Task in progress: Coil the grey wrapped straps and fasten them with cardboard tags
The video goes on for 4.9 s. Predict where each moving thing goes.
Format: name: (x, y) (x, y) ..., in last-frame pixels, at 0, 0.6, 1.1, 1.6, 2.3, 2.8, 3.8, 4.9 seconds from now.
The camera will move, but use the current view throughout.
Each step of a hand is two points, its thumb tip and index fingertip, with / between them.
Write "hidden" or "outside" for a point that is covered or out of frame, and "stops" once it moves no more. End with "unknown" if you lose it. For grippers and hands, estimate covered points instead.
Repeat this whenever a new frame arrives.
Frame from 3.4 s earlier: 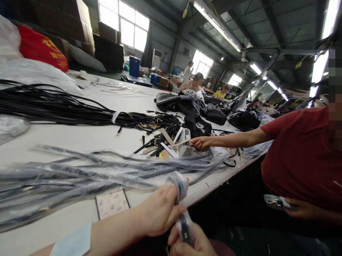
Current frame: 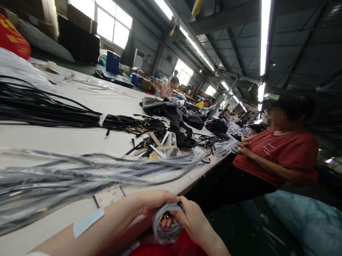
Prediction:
grey plastic-wrapped strap: (167, 223) (164, 209) (170, 218) (173, 203) (174, 192) (178, 194) (176, 202) (166, 207)
left hand: (181, 200)/(172, 222) (176, 182)/(172, 205) (180, 189)/(180, 213) (176, 178)/(176, 188) (174, 196)/(176, 191) (183, 199)/(182, 195) (173, 204)/(180, 190) (173, 201)/(173, 202)
right hand: (172, 211)/(174, 209) (168, 198)/(169, 193) (177, 199)/(174, 206) (179, 190)/(176, 194) (178, 188)/(178, 191) (182, 188)/(179, 188) (177, 197)/(175, 199) (187, 200)/(187, 211)

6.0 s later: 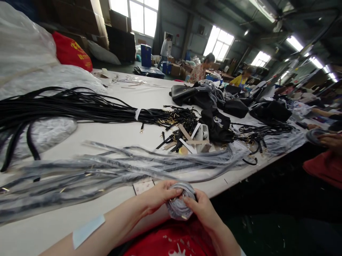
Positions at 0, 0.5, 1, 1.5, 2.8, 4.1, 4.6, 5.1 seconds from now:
grey plastic-wrapped strap: (181, 201) (180, 187) (177, 187) (173, 189) (158, 182) (181, 212) (187, 213) (186, 214)
small cardboard tag: hidden hidden hidden hidden hidden (193, 190) (197, 200) (193, 195)
left hand: (184, 192)/(186, 193) (186, 180)/(185, 176) (181, 181)/(184, 176) (182, 172)/(183, 173) (158, 165)/(162, 168) (187, 192)/(187, 200) (194, 209)/(196, 207) (191, 197)/(189, 204)
right hand: (184, 199)/(180, 194) (183, 183)/(179, 184) (183, 180)/(177, 180) (175, 182)/(172, 188) (169, 181)/(168, 183) (189, 195)/(192, 199) (187, 197)/(193, 203) (192, 192)/(191, 201)

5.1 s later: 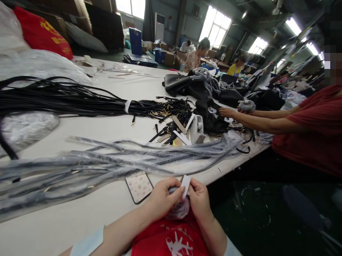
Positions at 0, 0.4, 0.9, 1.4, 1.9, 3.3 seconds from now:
grey plastic-wrapped strap: (179, 204) (176, 204) (179, 209) (179, 213) (178, 191) (183, 181)
small cardboard tag: (185, 186) (182, 187) (184, 190) (186, 195) (183, 179) (180, 176)
left hand: (184, 188)/(182, 195) (181, 188)/(178, 188) (185, 198)/(183, 193) (187, 206)/(185, 206) (185, 181)/(187, 180) (182, 173)/(183, 170)
right hand: (184, 183)/(185, 192) (186, 183)/(182, 190) (181, 194)/(185, 193) (184, 198)/(188, 197) (190, 184)/(180, 178) (202, 138)/(200, 141)

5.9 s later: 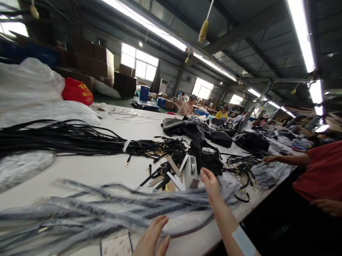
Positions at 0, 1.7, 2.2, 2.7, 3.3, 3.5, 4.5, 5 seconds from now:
grey plastic-wrapped strap: hidden (282, 188) outside outside outside outside outside outside
right hand: (203, 171)/(202, 170) outside (320, 246)/(321, 246) (286, 246)/(285, 236) (274, 241)/(275, 235) (269, 245)/(262, 241) outside outside

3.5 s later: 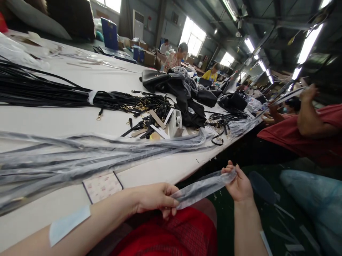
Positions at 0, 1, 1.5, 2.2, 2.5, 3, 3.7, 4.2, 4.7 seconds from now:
grey plastic-wrapped strap: (202, 188) (179, 194) (180, 182) (184, 183) (176, 185) (172, 168) (161, 166) (143, 143) (169, 168)
left hand: (184, 208)/(176, 208) (174, 206)/(180, 199) (181, 181)/(184, 192) (185, 190)/(179, 199) (178, 172)/(183, 190) (175, 179)/(174, 180) (157, 146)/(163, 169) (129, 125)/(142, 134) (175, 182)/(168, 183)
right hand: (232, 165)/(228, 164) (182, 186)/(183, 197) (173, 195)/(169, 191) (191, 174)/(190, 180) (174, 191)/(171, 179) (192, 194)/(185, 218) (169, 186)/(165, 192) (170, 188)/(165, 196) (192, 199)/(188, 219)

